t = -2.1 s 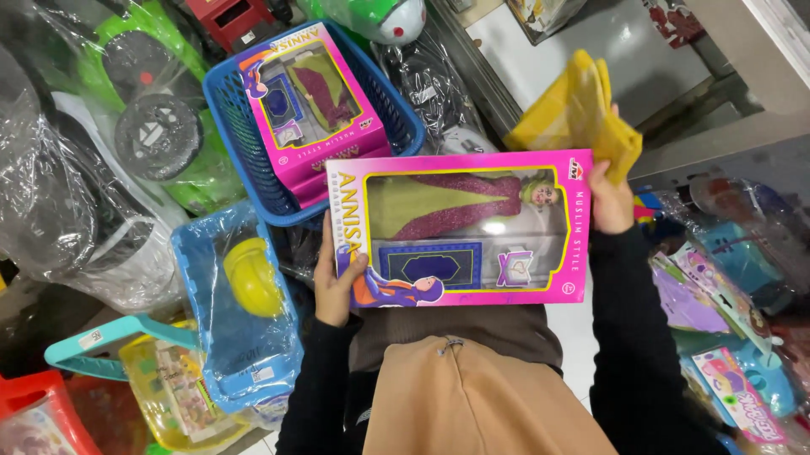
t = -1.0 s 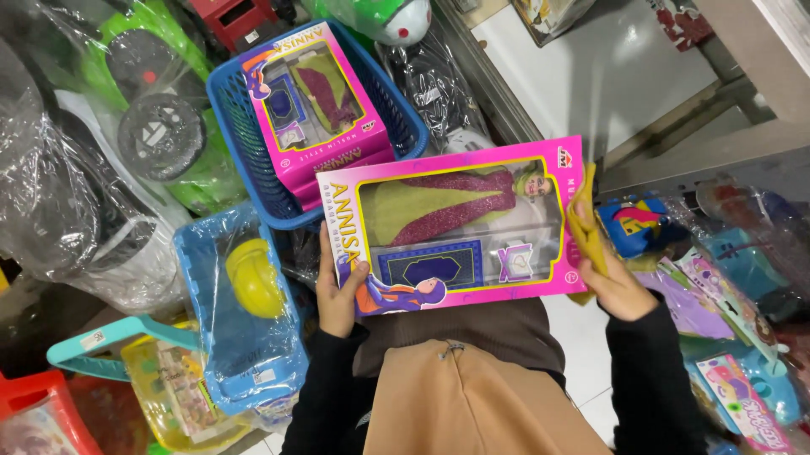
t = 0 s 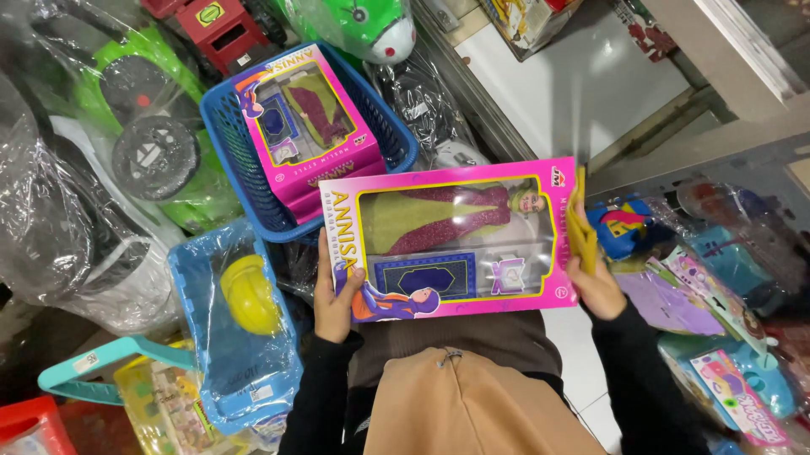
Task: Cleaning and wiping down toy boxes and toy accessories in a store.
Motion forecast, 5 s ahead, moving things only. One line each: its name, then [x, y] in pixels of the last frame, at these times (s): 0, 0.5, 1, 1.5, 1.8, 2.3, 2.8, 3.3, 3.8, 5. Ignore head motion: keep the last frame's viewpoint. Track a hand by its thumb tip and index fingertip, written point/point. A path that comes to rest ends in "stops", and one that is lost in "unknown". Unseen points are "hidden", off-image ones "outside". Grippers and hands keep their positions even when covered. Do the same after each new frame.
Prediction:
folded yellow cloth: [581, 227] [588, 193] [579, 158] [583, 151] [595, 212] [585, 261] [575, 275] [592, 215] [575, 162] [584, 212]
right hand: [567, 255]/[577, 207] [575, 224]/[590, 177] [574, 210]/[584, 157] [578, 192]/[598, 145] [581, 237]/[589, 187] [573, 275]/[578, 218] [568, 303]/[565, 240] [574, 240]/[597, 188] [570, 207]/[578, 163] [571, 256]/[575, 204]

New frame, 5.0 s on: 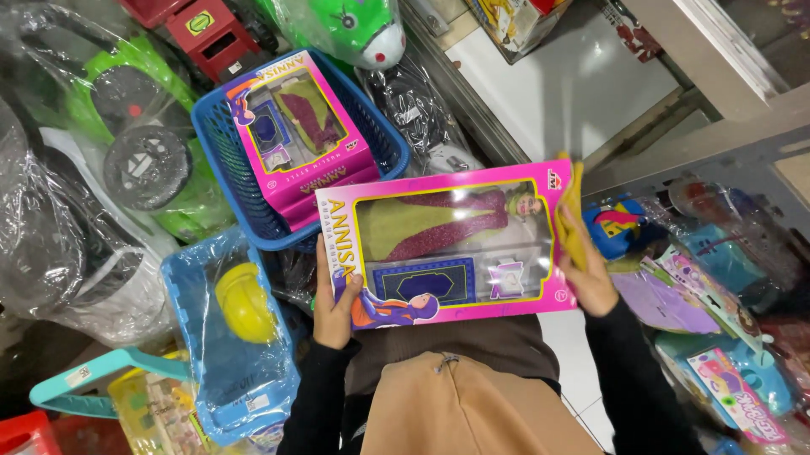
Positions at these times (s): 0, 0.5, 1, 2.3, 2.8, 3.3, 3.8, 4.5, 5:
pink Annisa doll box: [449, 248] [447, 249] [450, 245] [472, 198] [467, 200] [432, 172] [475, 205] [497, 230] [500, 246]
folded yellow cloth: [572, 215] [564, 176] [562, 149] [556, 223] [559, 219] [534, 252] [570, 232] [595, 220] [630, 130]
left hand: [359, 277]/[325, 236] [356, 277]/[322, 235] [362, 278]/[327, 237] [412, 297]/[388, 244] [404, 308]/[382, 256] [392, 298]/[362, 249] [401, 316]/[377, 266] [419, 295]/[395, 240] [418, 302]/[401, 255]
right hand: [561, 258]/[563, 207] [558, 232]/[563, 184] [564, 207]/[573, 159] [543, 255]/[544, 226] [544, 259]/[566, 211] [523, 299]/[539, 253] [548, 274]/[569, 228] [569, 253]/[604, 211] [598, 195]/[642, 147]

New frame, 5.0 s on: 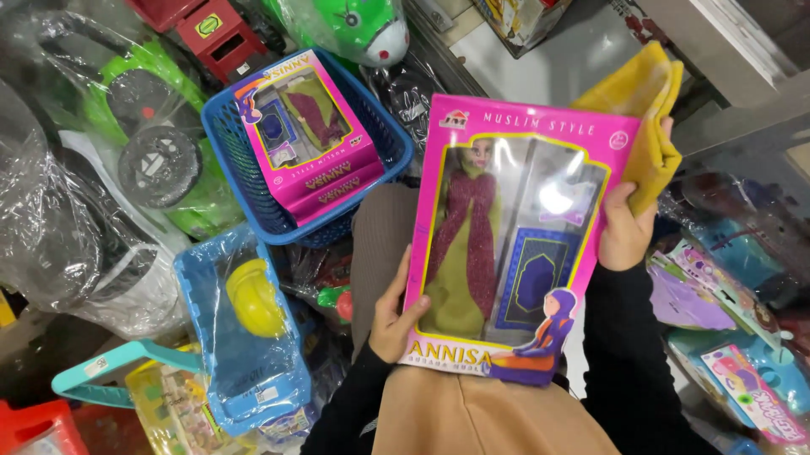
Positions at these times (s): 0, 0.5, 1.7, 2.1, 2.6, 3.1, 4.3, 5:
pink Annisa doll box: [509, 240] [494, 224] [472, 201] [477, 205] [475, 202] [482, 206] [497, 154] [501, 187]
folded yellow cloth: [643, 120] [613, 137] [567, 235] [573, 225] [569, 222] [582, 201] [624, 134] [651, 123]
left hand: [425, 295]/[409, 248] [414, 285]/[394, 238] [406, 275]/[386, 227] [411, 277]/[393, 228] [411, 273]/[392, 224] [410, 271]/[391, 224] [427, 281]/[419, 258] [406, 307]/[388, 255]
right hand: [609, 187]/[656, 138] [580, 202]/[610, 150] [548, 266]/[575, 222] [555, 255]/[582, 206] [554, 250]/[585, 203] [555, 236]/[590, 188] [634, 152]/[679, 119] [608, 156]/[609, 135]

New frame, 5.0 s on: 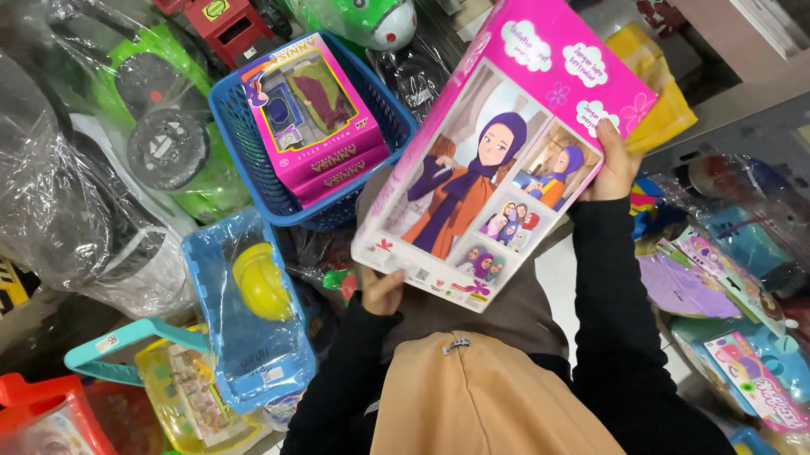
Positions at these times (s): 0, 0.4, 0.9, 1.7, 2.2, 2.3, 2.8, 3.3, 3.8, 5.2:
pink Annisa doll box: [499, 158] [475, 193] [460, 209] [457, 210] [456, 211] [459, 208] [463, 206] [463, 204] [461, 206] [453, 217]
folded yellow cloth: [652, 91] [573, 94] [503, 127] [448, 108] [463, 162] [441, 223] [474, 246] [495, 225] [437, 254] [434, 129]
left hand: [403, 278]/[386, 228] [409, 292]/[396, 226] [402, 310]/[388, 243] [399, 310]/[386, 242] [395, 304]/[381, 248] [396, 302]/[380, 246] [396, 296]/[378, 245] [390, 289]/[380, 247] [377, 278]/[382, 251] [396, 276]/[392, 247]
right hand: [607, 126]/[609, 105] [548, 143]/[559, 96] [469, 190]/[444, 136] [429, 186]/[384, 134] [433, 217]/[413, 169] [433, 272]/[397, 235] [472, 301]/[429, 262] [481, 299]/[439, 259] [435, 318]/[383, 288] [419, 202]/[378, 156]

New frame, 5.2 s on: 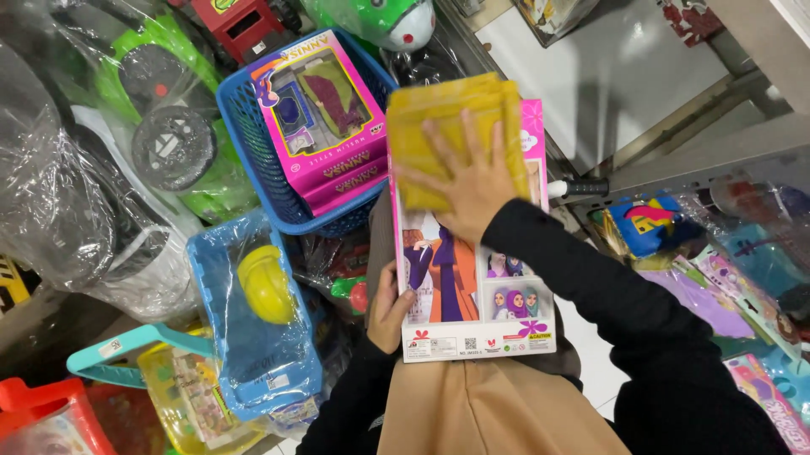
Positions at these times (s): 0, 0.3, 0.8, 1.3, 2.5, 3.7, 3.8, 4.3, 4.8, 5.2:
folded yellow cloth: [457, 143] [497, 109] [516, 186] [509, 306] [503, 198] [535, 162] [514, 230] [507, 310] [468, 289] [459, 275]
left hand: [412, 292]/[407, 260] [410, 295]/[405, 261] [409, 294]/[397, 253] [406, 287]/[388, 241] [422, 323]/[396, 257] [416, 325]/[390, 256] [416, 325]/[390, 255] [414, 322]/[392, 252] [406, 311]/[398, 256] [411, 333]/[398, 262]
right hand: [438, 218]/[397, 172] [448, 175]/[426, 120] [477, 250]/[457, 202] [503, 361]/[467, 328] [487, 282]/[433, 234] [504, 233]/[481, 185] [499, 290]/[459, 245] [515, 359]/[466, 340] [465, 347]/[415, 321] [453, 332]/[410, 295]

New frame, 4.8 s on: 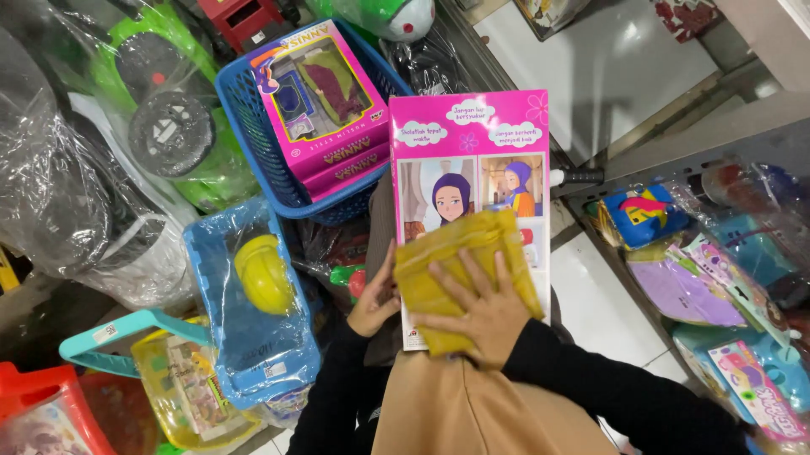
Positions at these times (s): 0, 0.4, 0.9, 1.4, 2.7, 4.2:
folded yellow cloth: [467, 279] [459, 264] [446, 191] [520, 109] [490, 313] [528, 185]
left hand: [405, 301]/[397, 247] [409, 323]/[397, 253] [412, 328]/[395, 249] [414, 330]/[391, 244] [406, 328]/[390, 245] [414, 324]/[405, 243]
right hand: [463, 337]/[414, 309] [451, 322]/[410, 283] [445, 262]/[393, 239] [459, 183]/[440, 135] [494, 358]/[448, 337] [484, 228]/[472, 178]

